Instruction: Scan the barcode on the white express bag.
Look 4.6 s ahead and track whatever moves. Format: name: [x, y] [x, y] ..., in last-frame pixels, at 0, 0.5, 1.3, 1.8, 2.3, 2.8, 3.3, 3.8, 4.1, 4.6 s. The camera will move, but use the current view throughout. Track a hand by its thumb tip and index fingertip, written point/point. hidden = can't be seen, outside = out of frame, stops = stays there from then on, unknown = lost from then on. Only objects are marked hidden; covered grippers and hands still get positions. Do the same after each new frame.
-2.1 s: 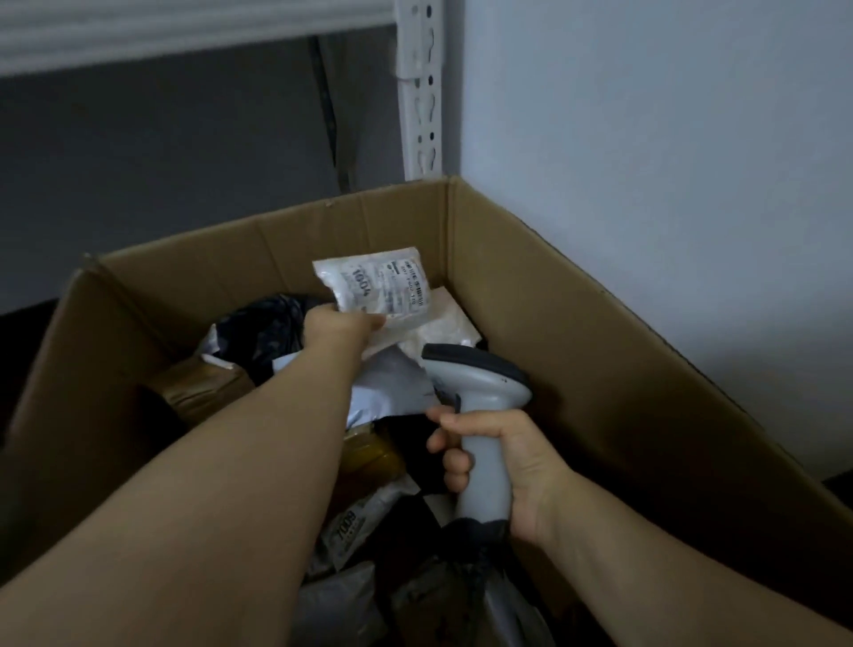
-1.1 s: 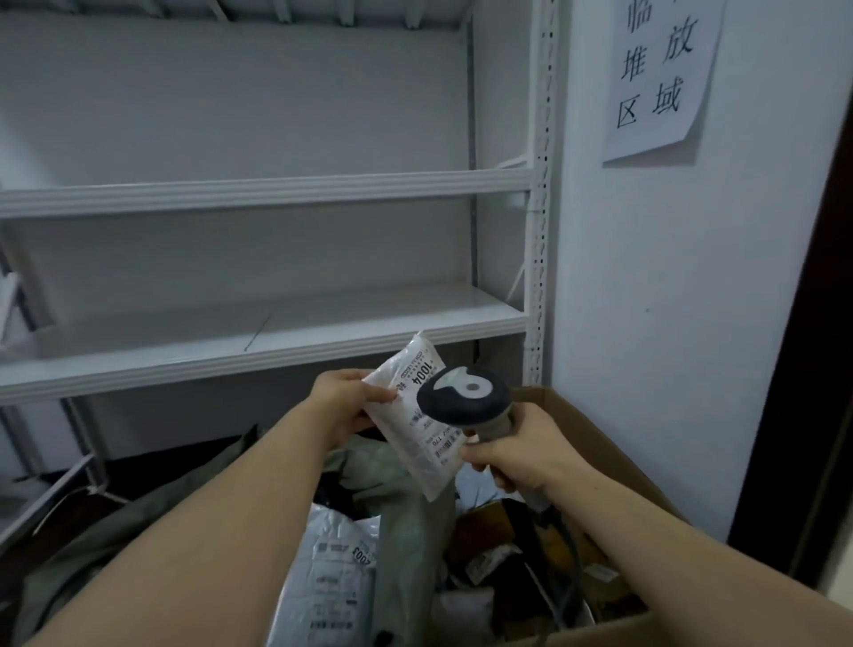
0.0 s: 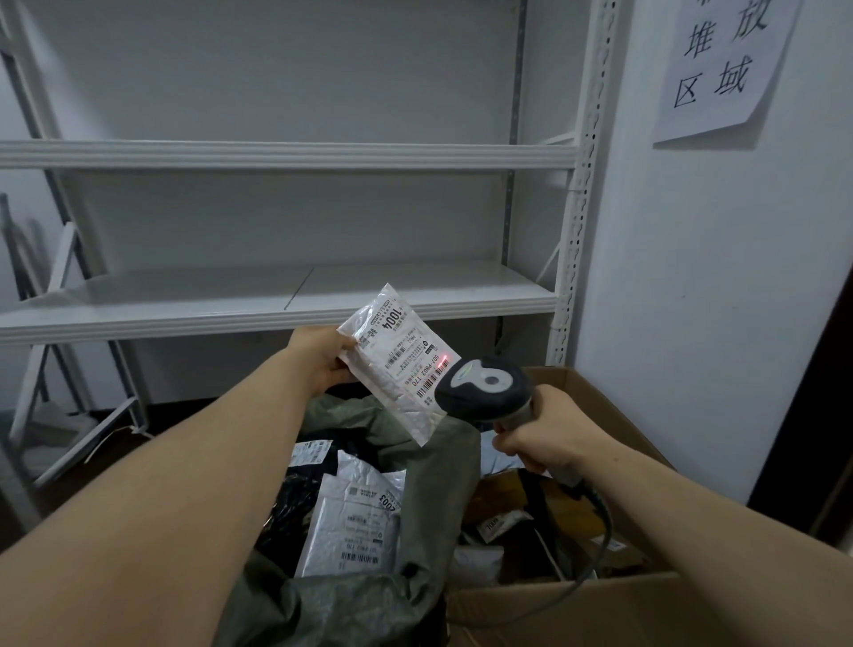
gray barcode scanner: [498, 407] [493, 412] [486, 417] [485, 414] [462, 405] [457, 407] [537, 411] [606, 478] [598, 483] [605, 457]
white express bag marked 1004: [403, 363] [396, 363] [389, 367] [385, 367] [379, 373] [380, 377] [318, 520] stops
larger gray-white express bag: [496, 456] [496, 456] [496, 456] [496, 456] [496, 456] [496, 456] [496, 456] [496, 456] [504, 454] [520, 415]
left hand: [353, 347]/[354, 342] [348, 349]/[348, 345] [339, 357]/[337, 351] [333, 356]/[331, 352] [335, 361]/[334, 352] [335, 365]/[335, 357] [318, 386]/[304, 380] [513, 442]/[510, 441] [541, 483]/[522, 440] [515, 386]/[513, 393]
right hand: [503, 449]/[503, 436] [498, 450]/[494, 441] [485, 455]/[484, 426] [486, 446]/[486, 432] [464, 442]/[463, 426] [455, 442]/[458, 432] [503, 422]/[510, 429] [581, 473]/[582, 472] [574, 474]/[570, 475] [573, 457]/[572, 457]

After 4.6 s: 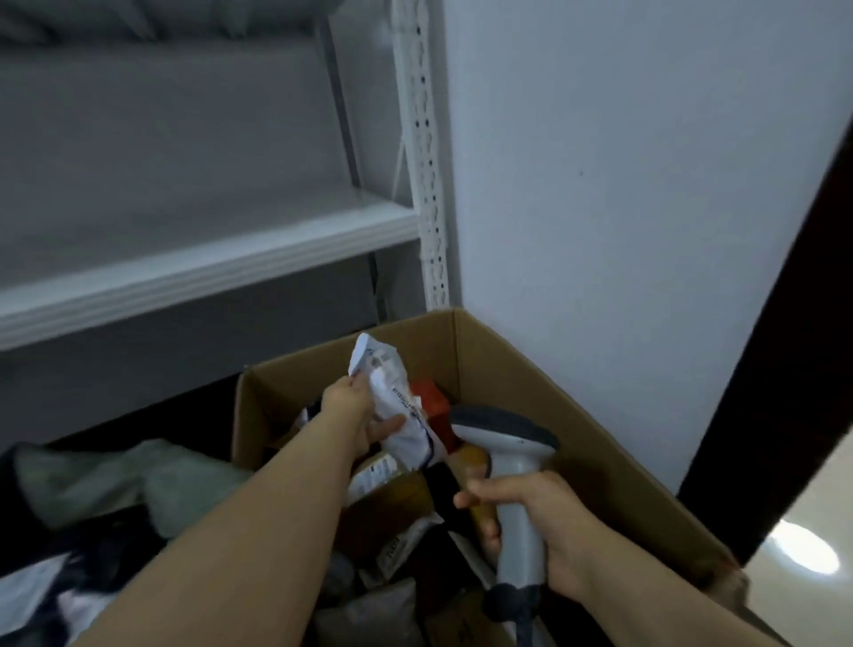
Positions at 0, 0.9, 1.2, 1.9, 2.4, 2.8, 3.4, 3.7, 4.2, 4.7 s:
gray barcode scanner: [512, 474] hidden hidden hidden hidden outside outside outside outside outside
larger gray-white express bag: [393, 400] [150, 328] [127, 332] [86, 342] [57, 368] [77, 377] outside outside outside outside
left hand: [366, 371]/[369, 379] outside outside outside outside outside outside outside outside outside

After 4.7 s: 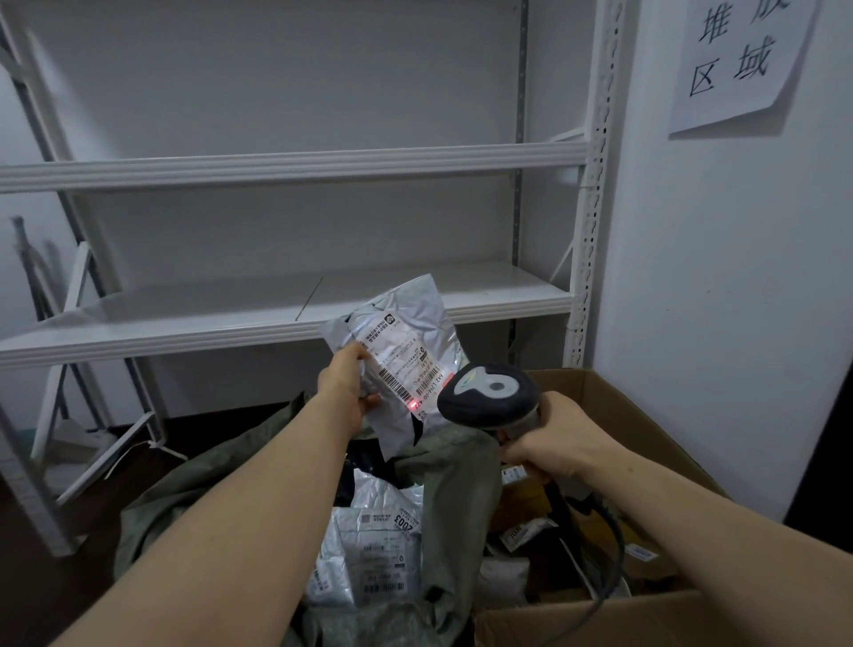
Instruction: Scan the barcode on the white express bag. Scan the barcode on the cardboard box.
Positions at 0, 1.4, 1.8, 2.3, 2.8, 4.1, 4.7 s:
gray barcode scanner: [501, 411] [509, 400] [490, 411] [484, 410] [583, 447] [610, 447] [560, 382]
larger gray-white express bag: [399, 360] [397, 358] [388, 358] [388, 358] [398, 540] stops
small brown cardboard box: hidden hidden hidden hidden hidden [534, 402] [498, 379]
left hand: [377, 359]/[375, 360] [369, 382]/[372, 376] [353, 367]/[352, 364] [354, 360]/[351, 359] [411, 404]/[400, 411] [540, 396]/[512, 400] [490, 355]/[480, 351]
right hand: [502, 460]/[499, 432] [478, 430]/[485, 431] [491, 457]/[494, 446] [490, 458]/[486, 440] [547, 457]/[548, 462] [581, 448]/[579, 446] [543, 419]/[547, 416]

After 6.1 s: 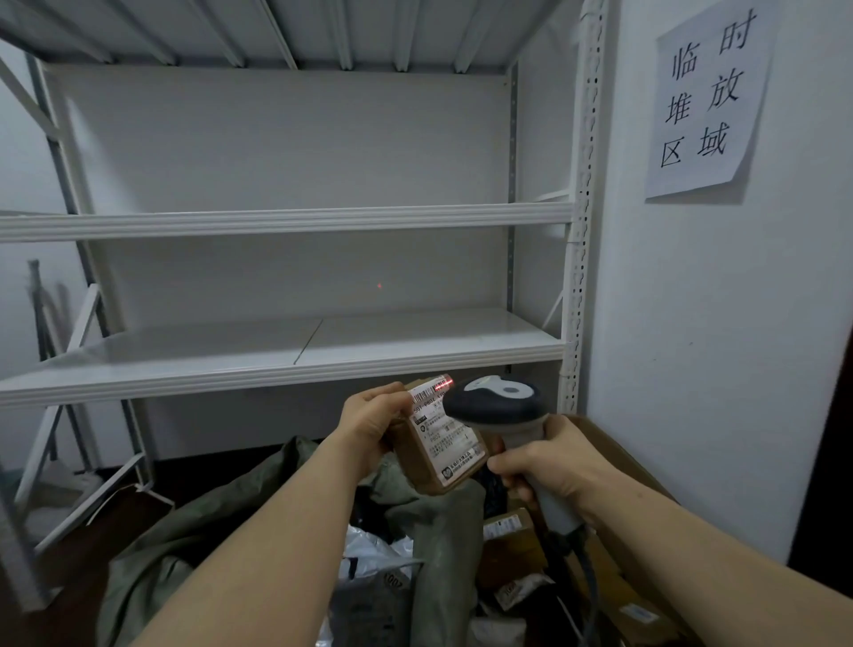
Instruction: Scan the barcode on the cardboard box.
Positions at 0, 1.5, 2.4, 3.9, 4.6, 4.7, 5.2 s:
gray barcode scanner: [510, 427] [509, 448] [589, 498] [600, 547] [620, 433] [604, 421] [516, 436]
small brown cardboard box: [439, 434] [411, 422] [268, 537] hidden hidden hidden hidden
yellow-taped cardboard box: [510, 546] [510, 546] [510, 546] [505, 535] [544, 396] [524, 380] [419, 375]
left hand: [413, 417]/[419, 390] [384, 407]/[390, 393] [459, 437]/[454, 442] [527, 520]/[527, 547] [552, 430]/[533, 399] [525, 417]/[510, 384] [422, 424]/[398, 381]
right hand: [490, 466]/[497, 464] [499, 489]/[506, 486] [554, 505]/[558, 510] [577, 547]/[577, 545] [589, 438]/[589, 439] [575, 438]/[578, 439] [501, 477]/[509, 474]

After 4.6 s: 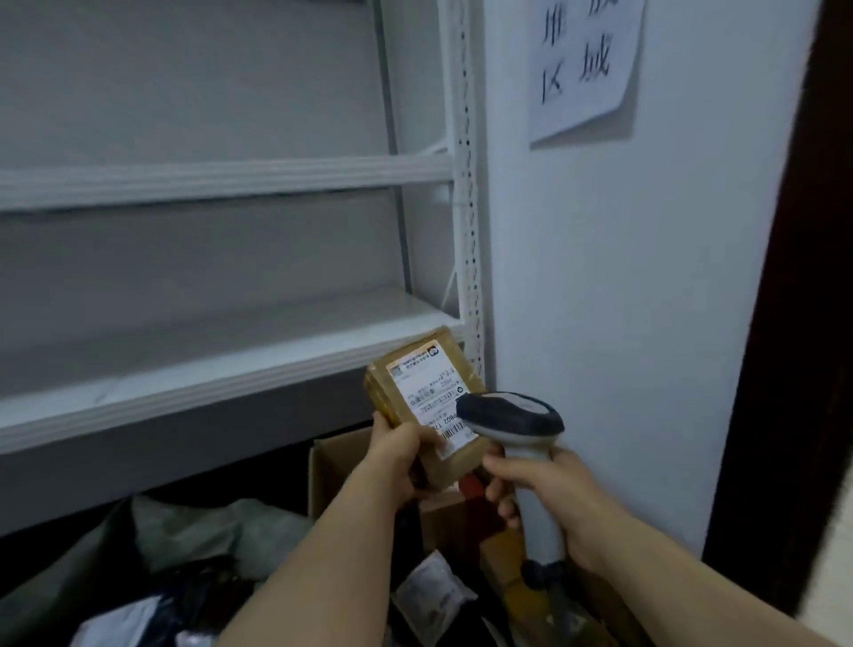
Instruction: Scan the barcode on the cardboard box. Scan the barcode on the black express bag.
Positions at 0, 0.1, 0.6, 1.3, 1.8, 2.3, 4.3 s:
gray barcode scanner: [520, 451] [495, 446] [338, 532] [308, 560] [310, 550] [305, 523] [494, 517]
yellow-taped cardboard box: [429, 404] [395, 391] [190, 428] [164, 439] [158, 444] [163, 454] hidden
black express bag: [385, 510] [385, 510] [385, 510] [385, 510] [385, 510] [385, 510] [402, 503]
left hand: [440, 451]/[417, 409] [399, 445]/[379, 398] [206, 511]/[178, 436] [194, 515]/[157, 458] [194, 521]/[159, 457] [198, 528]/[167, 459] [363, 475]/[362, 485]
right hand: [481, 467]/[483, 465] [457, 480]/[463, 478] [314, 616]/[323, 615] outside [289, 633]/[296, 629] [266, 603]/[279, 574] [472, 518]/[463, 517]

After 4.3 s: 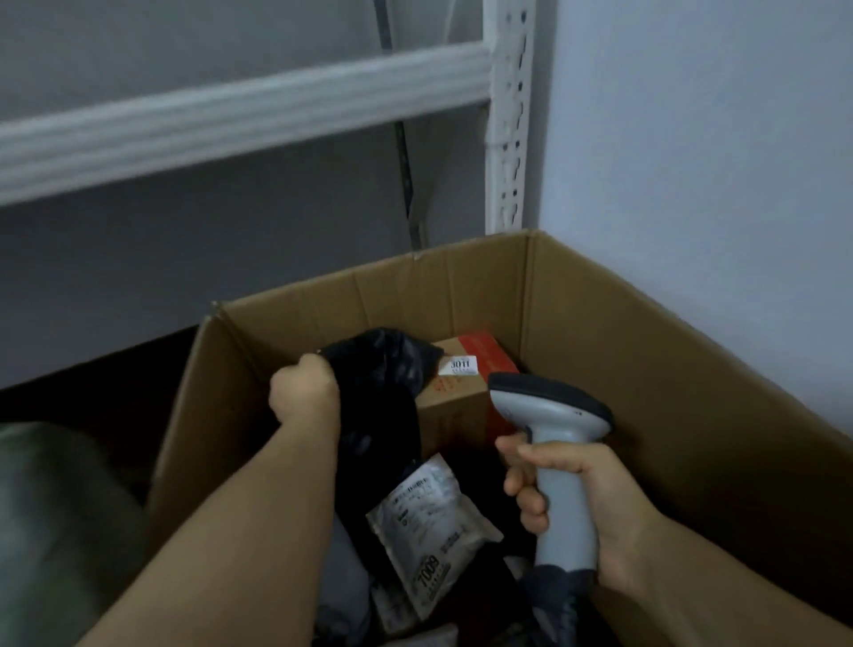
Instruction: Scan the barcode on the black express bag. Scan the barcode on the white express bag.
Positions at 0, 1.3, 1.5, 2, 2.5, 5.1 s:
gray barcode scanner: [557, 454] hidden hidden hidden hidden [730, 623]
black express bag: [373, 407] hidden hidden hidden hidden outside
small white express bag marked 7009: [429, 534] [429, 534] [429, 534] [429, 534] [429, 534] [437, 516]

